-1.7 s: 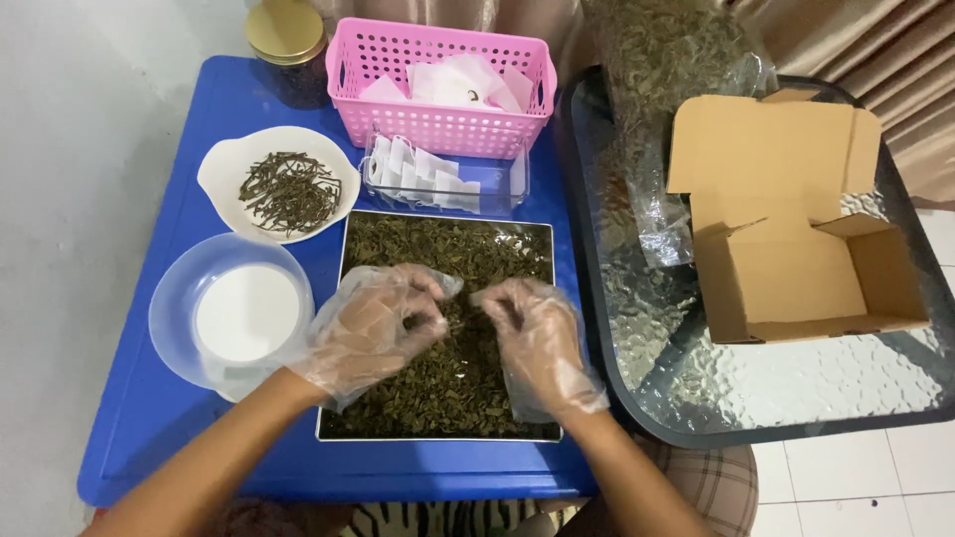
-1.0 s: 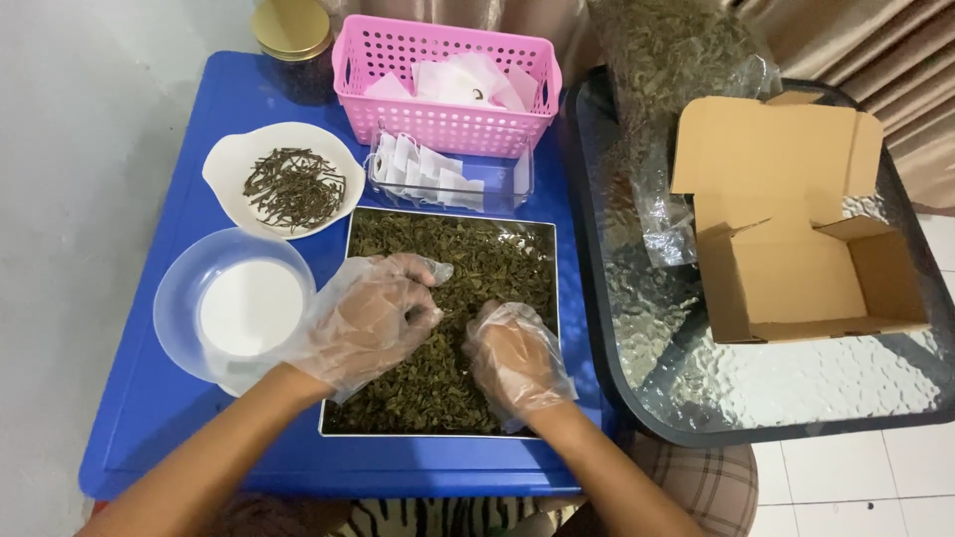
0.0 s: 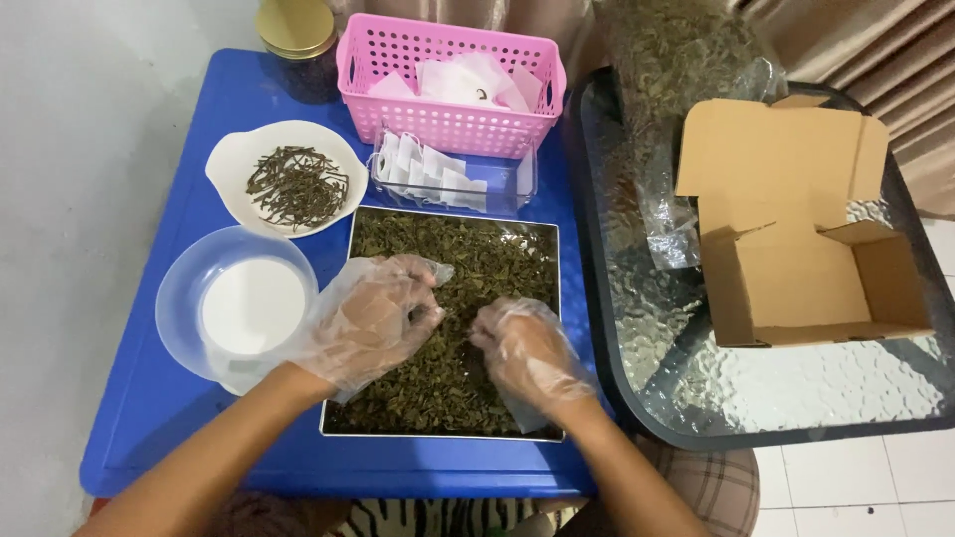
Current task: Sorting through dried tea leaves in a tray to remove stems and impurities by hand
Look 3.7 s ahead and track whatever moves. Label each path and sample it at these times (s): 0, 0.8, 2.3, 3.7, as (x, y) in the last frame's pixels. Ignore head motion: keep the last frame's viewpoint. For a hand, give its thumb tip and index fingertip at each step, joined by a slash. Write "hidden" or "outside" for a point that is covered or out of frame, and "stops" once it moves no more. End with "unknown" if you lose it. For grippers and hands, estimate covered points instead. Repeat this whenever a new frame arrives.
left hand: (427, 312)/(436, 280) (445, 327)/(445, 325) (441, 302)/(431, 291) (366, 242)/(396, 249)
right hand: (470, 328)/(474, 333) (487, 328)/(485, 333) (492, 320)/(486, 325) (503, 315)/(496, 310)

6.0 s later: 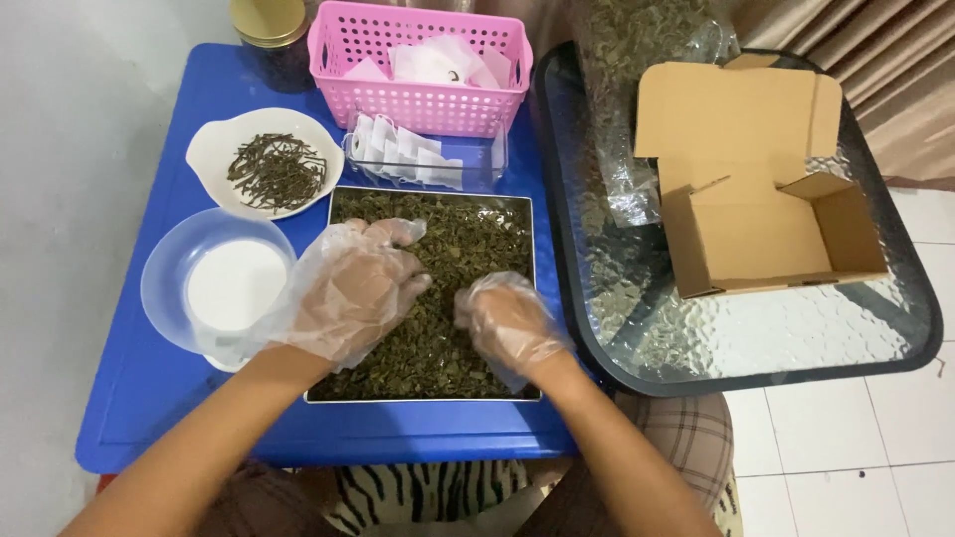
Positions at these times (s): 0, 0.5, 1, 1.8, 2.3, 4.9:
left hand: (373, 259)/(374, 236) (442, 307)/(438, 274) (437, 274)/(434, 279) (444, 260)/(432, 268) (440, 279)/(431, 287) (339, 226)/(354, 210)
right hand: (453, 328)/(449, 322) (449, 293)/(453, 284) (444, 278)/(445, 281) (439, 284)/(443, 279) (502, 265)/(501, 267) (508, 308)/(496, 294)

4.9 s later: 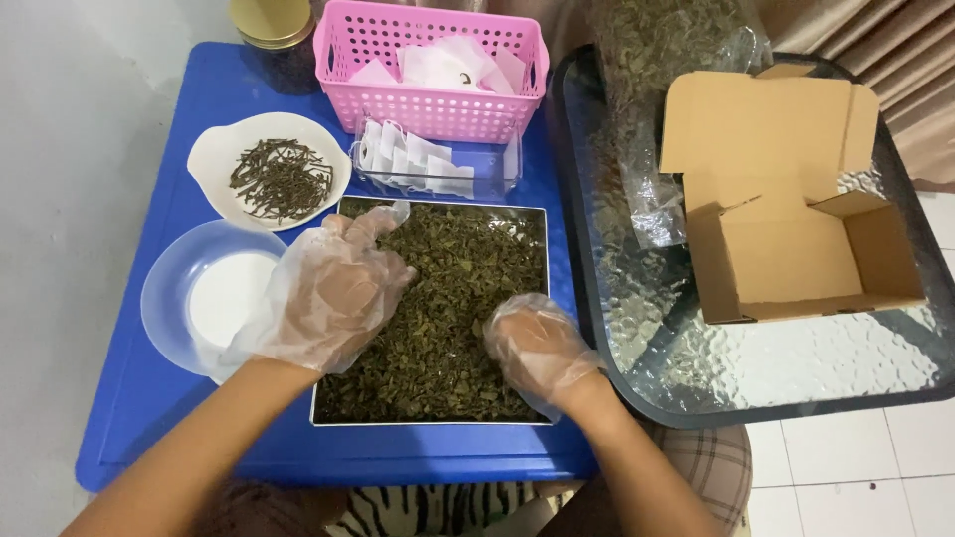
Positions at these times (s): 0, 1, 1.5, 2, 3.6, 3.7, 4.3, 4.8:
left hand: (346, 245)/(361, 228) (383, 252)/(423, 263) (368, 225)/(351, 234) (332, 193)/(331, 205) (379, 269)/(384, 262) (396, 285)/(397, 261) (381, 260)/(392, 242) (361, 228)/(392, 239)
right hand: (519, 322)/(506, 307) (525, 299)/(489, 276) (471, 308)/(483, 306) (536, 292)/(516, 282) (431, 339)/(412, 318) (479, 298)/(483, 300) (481, 281)/(476, 276) (521, 277)/(481, 266)

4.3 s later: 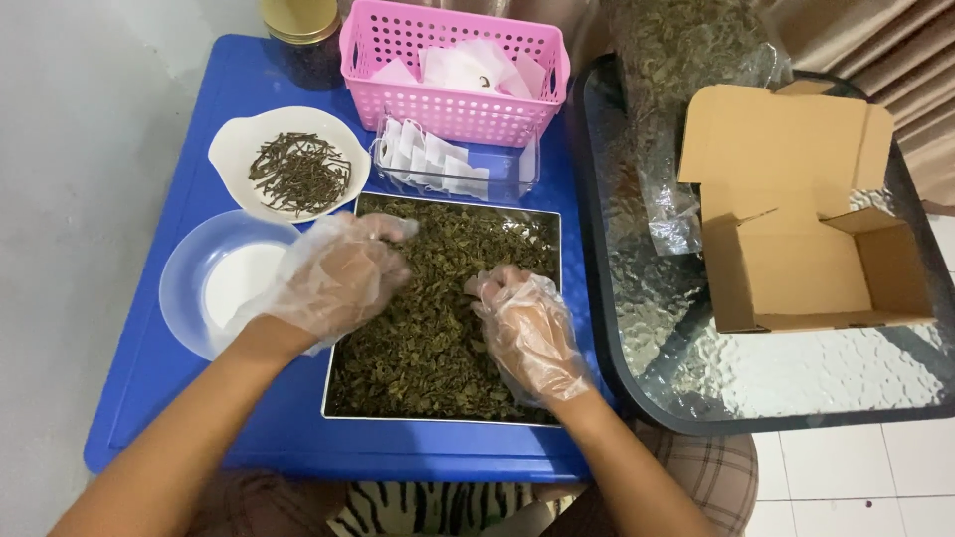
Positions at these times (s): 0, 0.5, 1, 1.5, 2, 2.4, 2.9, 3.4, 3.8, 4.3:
left hand: (396, 258)/(408, 240) (379, 225)/(408, 237) (432, 271)/(420, 276) (453, 295)/(434, 305) (462, 291)/(451, 289) (471, 305)/(461, 302) (467, 294)/(461, 295) (472, 317)/(456, 319) (411, 288)/(439, 298) (468, 307)/(458, 301)
right hand: (492, 283)/(487, 278) (529, 281)/(490, 268) (456, 311)/(451, 293) (471, 300)/(462, 292) (474, 293)/(466, 292) (475, 298)/(482, 309) (449, 310)/(469, 308) (493, 300)/(495, 290) (518, 330)/(474, 295) (476, 296)/(479, 306)

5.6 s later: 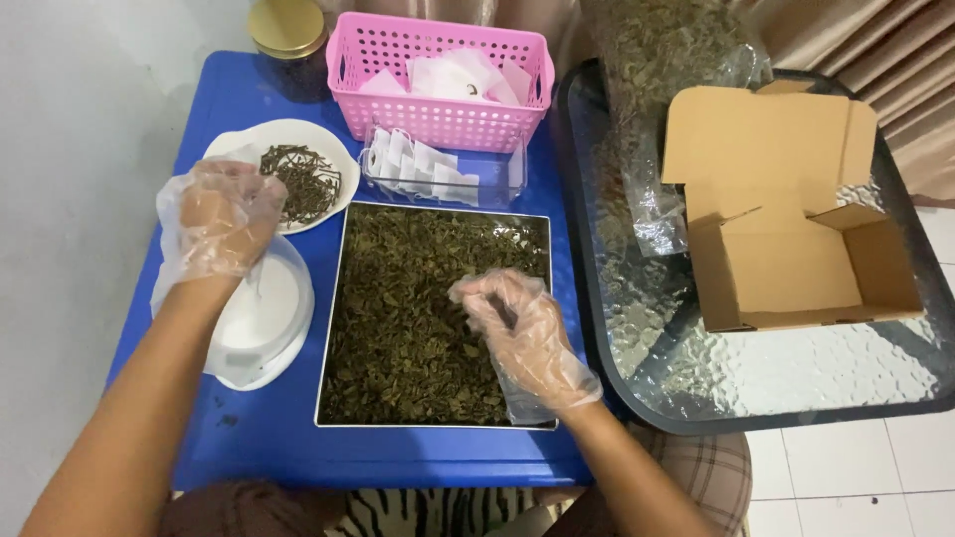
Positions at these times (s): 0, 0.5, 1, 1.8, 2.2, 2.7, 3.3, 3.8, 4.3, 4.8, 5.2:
dried tea leaf with stem: hidden hidden hidden hidden hidden (438, 312) (440, 309) (444, 301) (448, 299) (454, 297) (465, 296)
left hand: (279, 187)/(270, 196) (372, 240)/(363, 255) (338, 260)/(333, 271) (343, 314)/(339, 323) (387, 309)/(383, 318) (438, 295)/(423, 303) (435, 307)/(422, 297) (437, 302)/(429, 300) (437, 301)/(429, 287) (449, 291)/(439, 304) (467, 287)/(451, 291)
right hand: (471, 299)/(460, 300) (500, 320)/(464, 298) (432, 354)/(397, 338) (434, 344)/(416, 335) (438, 315)/(433, 307) (434, 323)/(438, 314) (435, 323)/(440, 322) (448, 310)/(447, 317) (456, 307)/(451, 306) (455, 312)/(456, 309) (473, 300)/(466, 299)

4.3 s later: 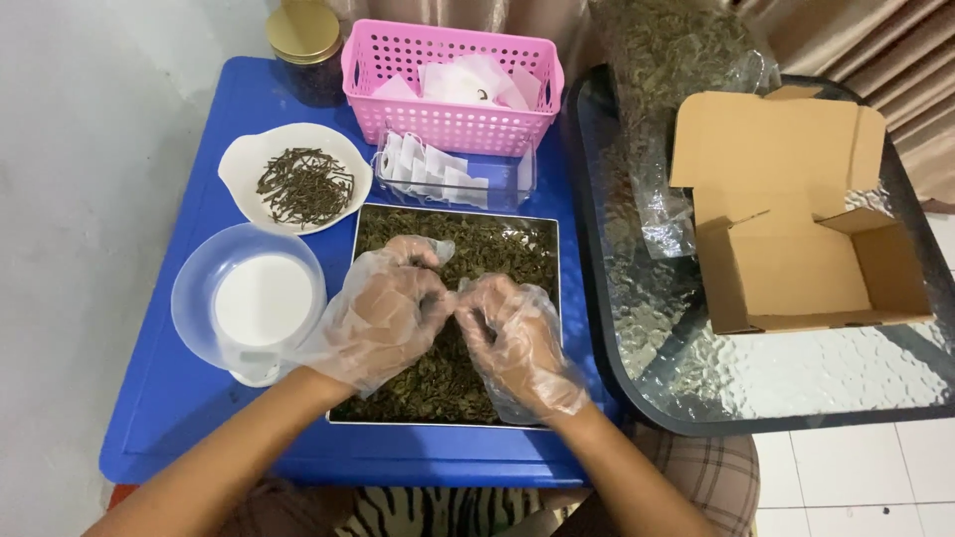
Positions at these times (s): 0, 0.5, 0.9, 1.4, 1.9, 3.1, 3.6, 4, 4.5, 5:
left hand: (444, 300)/(436, 286) (456, 290)/(446, 302) (474, 286)/(458, 289) (310, 199)/(314, 192) (302, 171)/(268, 151) (342, 231)/(341, 194) (316, 205)/(338, 195) (315, 203)/(339, 201) (409, 281)/(419, 245) (428, 316)/(431, 294)
right hand: (462, 306)/(458, 305) (462, 311)/(463, 308) (480, 298)/(473, 298) (459, 327)/(457, 328) (481, 314)/(459, 306) (447, 341)/(432, 300) (444, 338)/(413, 325) (442, 345)/(423, 343) (433, 326)/(439, 322) (448, 298)/(441, 306)

